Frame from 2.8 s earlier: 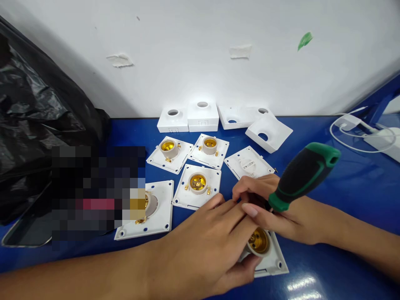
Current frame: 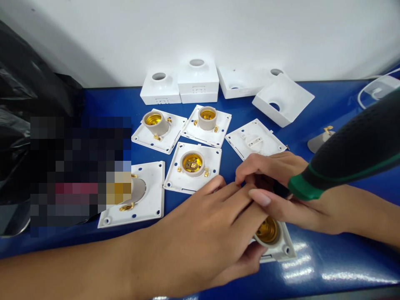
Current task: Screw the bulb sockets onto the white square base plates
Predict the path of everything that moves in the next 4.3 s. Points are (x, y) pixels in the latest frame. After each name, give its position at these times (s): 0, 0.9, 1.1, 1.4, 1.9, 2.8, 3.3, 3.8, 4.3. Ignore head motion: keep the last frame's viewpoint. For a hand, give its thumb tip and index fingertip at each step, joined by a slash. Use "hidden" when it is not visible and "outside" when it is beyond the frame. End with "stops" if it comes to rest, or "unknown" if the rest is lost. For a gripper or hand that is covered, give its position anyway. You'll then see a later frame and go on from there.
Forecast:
green and black screwdriver: (344, 154) (342, 154) (341, 154) (338, 155) (331, 162) (326, 167) (325, 167) (352, 150) (345, 153)
left hand: (263, 244)/(262, 224) (263, 242)/(264, 220) (263, 241)/(261, 226) (264, 241)/(261, 232) (262, 242)/(261, 230) (263, 236)/(262, 228) (262, 239)/(261, 227) (265, 246)/(261, 230) (265, 246)/(263, 226)

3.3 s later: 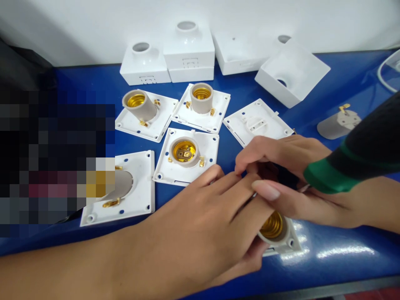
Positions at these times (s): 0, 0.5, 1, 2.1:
green and black screwdriver: (356, 150) outside (386, 131) (383, 147)
bulb socket with brass thread: (272, 226) (269, 226) (267, 224) (261, 225)
left hand: (265, 234)/(264, 221) (268, 242)/(263, 224) (268, 242)/(266, 220) (267, 245)/(269, 214)
right hand: (251, 194)/(249, 192) (249, 192)/(242, 184) (250, 192)/(241, 184) (260, 201)/(271, 193)

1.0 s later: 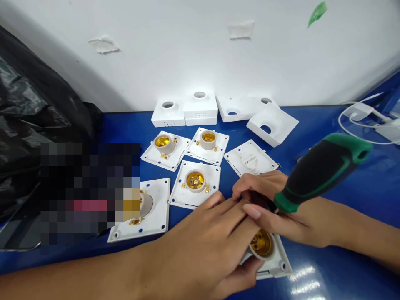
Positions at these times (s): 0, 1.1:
green and black screwdriver: (316, 175) (311, 185)
right hand: (244, 213)/(238, 207) (250, 220)/(256, 213)

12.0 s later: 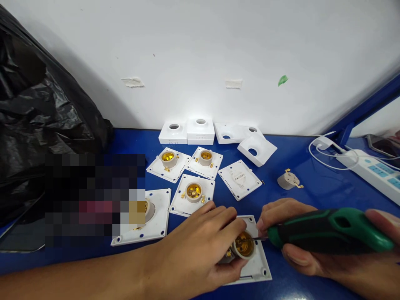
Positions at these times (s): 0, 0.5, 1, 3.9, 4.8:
green and black screwdriver: (319, 232) (315, 232) (312, 232) hidden (277, 195)

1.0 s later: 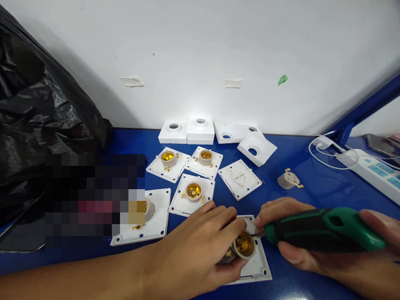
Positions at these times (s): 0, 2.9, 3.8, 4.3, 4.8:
green and black screwdriver: (312, 231) hidden (277, 194) (269, 186) (265, 184)

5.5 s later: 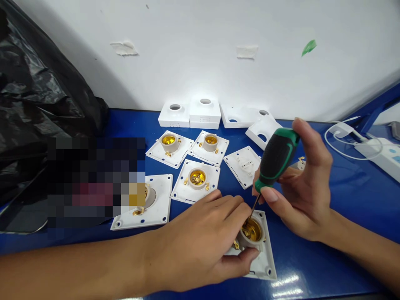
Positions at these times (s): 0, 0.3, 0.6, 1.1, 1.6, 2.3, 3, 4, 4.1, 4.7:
green and black screwdriver: (273, 165) (267, 163) (261, 163) (267, 166) (270, 169) (269, 168) (267, 167) (262, 166) (262, 165) (257, 165)
bulb socket with brass thread: (251, 232) (252, 234) (253, 237) stops
left hand: (257, 254)/(251, 230) (260, 258)/(248, 236) (264, 263)/(245, 242) (262, 266)/(249, 238) (261, 266)/(252, 234) (260, 266)/(254, 233) (262, 270)/(252, 236) (264, 267)/(248, 242) (263, 269)/(247, 243) (265, 269)/(246, 245)
right hand: (256, 197)/(304, 134) (253, 193)/(289, 127) (249, 188)/(270, 124) (254, 193)/(285, 129) (257, 197)/(293, 130) (256, 195)/(290, 129) (255, 194)/(283, 129) (253, 188)/(274, 127) (252, 188)/(272, 127) (248, 186)/(258, 130)

